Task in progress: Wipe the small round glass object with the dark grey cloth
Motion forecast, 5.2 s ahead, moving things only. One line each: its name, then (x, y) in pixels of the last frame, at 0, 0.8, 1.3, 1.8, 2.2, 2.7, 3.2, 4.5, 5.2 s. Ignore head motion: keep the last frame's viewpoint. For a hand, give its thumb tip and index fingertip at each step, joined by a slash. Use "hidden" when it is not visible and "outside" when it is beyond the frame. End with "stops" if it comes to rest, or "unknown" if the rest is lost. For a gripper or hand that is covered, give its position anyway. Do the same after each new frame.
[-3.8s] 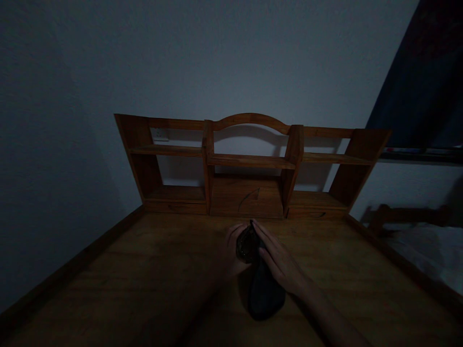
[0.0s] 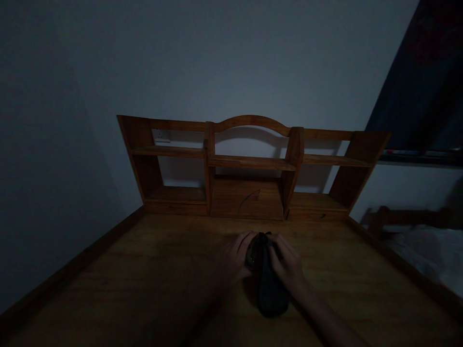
small round glass object: (255, 254) (252, 251) (249, 241) (249, 242) (249, 244) (254, 249) (253, 249) (258, 243) (258, 235)
dark grey cloth: (271, 283) (274, 282) (267, 284) (265, 284) (267, 280) (270, 279) (274, 279) (277, 268) (259, 271)
left hand: (255, 263)/(256, 235) (257, 267)/(255, 233) (254, 252)/(248, 225) (252, 247)/(247, 225) (252, 250)/(249, 227) (256, 265)/(255, 232) (256, 269)/(250, 231) (259, 256)/(256, 230) (247, 242)/(251, 222)
right hand: (272, 247)/(264, 240) (264, 238)/(258, 237) (265, 243)/(258, 232) (263, 243)/(259, 233) (265, 238)/(261, 234) (267, 236)/(265, 237) (267, 237)/(264, 235) (272, 231)/(263, 234) (263, 241)/(260, 234)

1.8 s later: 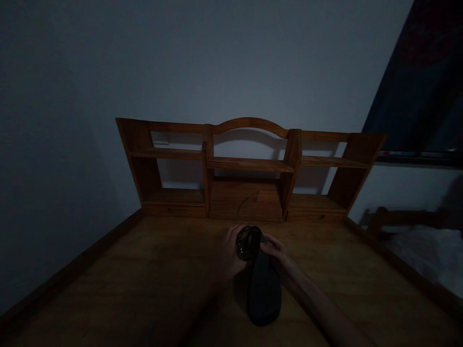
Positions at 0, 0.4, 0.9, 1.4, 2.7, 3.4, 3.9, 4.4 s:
small round glass object: (248, 244) (248, 245) (252, 251) (251, 250) (257, 245) (256, 237) (250, 239) (249, 241)
dark grey cloth: (264, 286) (266, 282) (269, 281) (273, 281) (276, 270) (258, 273) (256, 279) (252, 273)
left hand: (251, 248)/(246, 226) (251, 252)/(248, 228) (255, 266)/(254, 233) (255, 271)/(249, 232) (258, 258)/(254, 231) (245, 244)/(250, 223) (249, 241)/(245, 222) (246, 241)/(244, 228)
right hand: (261, 245)/(258, 234) (263, 240)/(260, 236) (266, 238)/(264, 239) (266, 238)/(262, 237) (271, 232)/(262, 235) (262, 243)/(259, 236) stops

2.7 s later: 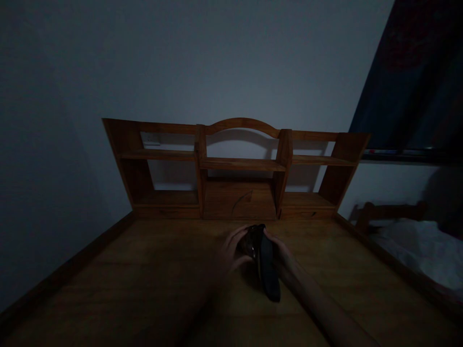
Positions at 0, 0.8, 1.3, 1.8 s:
dark grey cloth: (268, 267) (251, 272) (249, 277) (246, 272)
left hand: (251, 257)/(247, 230) (238, 243)/(243, 223) (242, 241)/(238, 221) (239, 240)/(238, 227)
right hand: (263, 230)/(255, 234) (254, 241)/(252, 234) stops

